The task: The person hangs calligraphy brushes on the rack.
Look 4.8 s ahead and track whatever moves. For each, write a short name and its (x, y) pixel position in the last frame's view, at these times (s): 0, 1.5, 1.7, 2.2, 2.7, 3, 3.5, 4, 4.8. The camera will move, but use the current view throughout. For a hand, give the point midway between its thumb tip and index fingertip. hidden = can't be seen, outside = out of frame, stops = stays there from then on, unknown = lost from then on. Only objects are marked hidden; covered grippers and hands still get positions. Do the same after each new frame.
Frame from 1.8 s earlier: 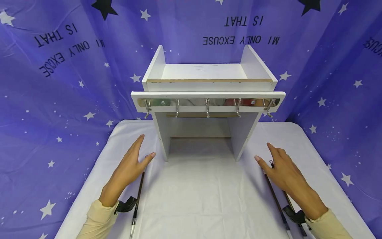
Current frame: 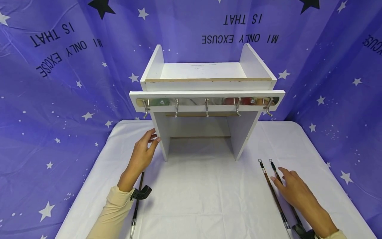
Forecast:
light brown calligraphy brush: (289, 200) (289, 200) (289, 200) (289, 200) (288, 200) (289, 197) (295, 180) (301, 167) (278, 161)
right hand: (277, 173) (283, 186) (283, 186) (283, 187) (282, 186) (284, 184) (293, 166) (302, 154) (280, 153)

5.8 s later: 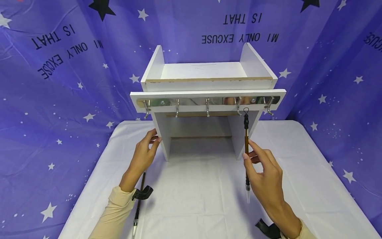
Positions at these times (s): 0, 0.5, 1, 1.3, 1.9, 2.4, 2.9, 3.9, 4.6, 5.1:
light brown calligraphy brush: (247, 157) (245, 158) (242, 160) (242, 159) (239, 155) (236, 151) (233, 146) (231, 139) stops
right hand: (246, 149) (244, 151) (242, 153) (240, 153) (238, 149) (235, 146) (233, 142) (229, 140) (241, 143) (259, 150)

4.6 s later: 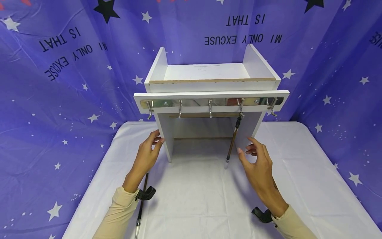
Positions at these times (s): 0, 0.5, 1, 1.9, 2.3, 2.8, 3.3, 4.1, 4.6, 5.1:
reddish brown calligraphy brush: (282, 201) (282, 201) (282, 201) (282, 201) (282, 201) (282, 201) (283, 202) (283, 201) (284, 196) (282, 191)
right hand: (244, 144) (262, 151) (272, 161) (276, 178) (276, 181) (275, 183) (275, 185) (274, 184) (275, 177) (275, 170)

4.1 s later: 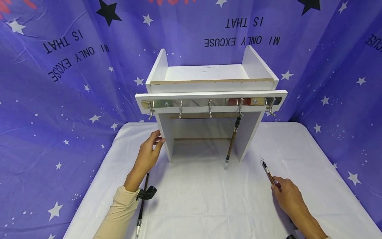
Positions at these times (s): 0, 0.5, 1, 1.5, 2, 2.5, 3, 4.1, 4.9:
reddish brown calligraphy brush: (282, 200) (283, 195) (281, 189) (275, 185) (264, 178) (245, 167) (235, 164) (220, 156) (217, 155)
right hand: (274, 183) (274, 176) (274, 169) (270, 167) (260, 163) (242, 156) (233, 154) (216, 147) (214, 146)

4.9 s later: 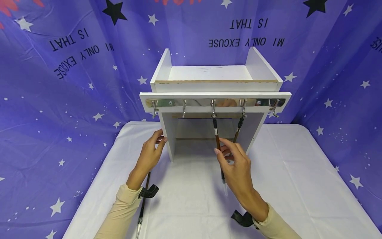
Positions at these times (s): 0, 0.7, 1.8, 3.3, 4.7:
reddish brown calligraphy brush: (220, 155) (216, 149) (211, 142) stops
right hand: (216, 146) (214, 145) (209, 140) (247, 136) (254, 134)

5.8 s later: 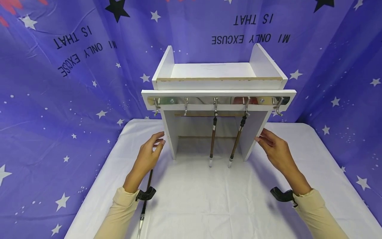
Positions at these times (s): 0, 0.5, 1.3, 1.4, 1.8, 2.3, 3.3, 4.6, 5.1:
dark brown calligraphy brush: (147, 194) (147, 194) (147, 194) (147, 194) (146, 195) (146, 194) (145, 187) (163, 171) (174, 162)
left hand: (163, 137) (149, 159) (149, 174) (150, 175) (150, 176) (151, 173) (150, 164) (165, 155) (175, 148)

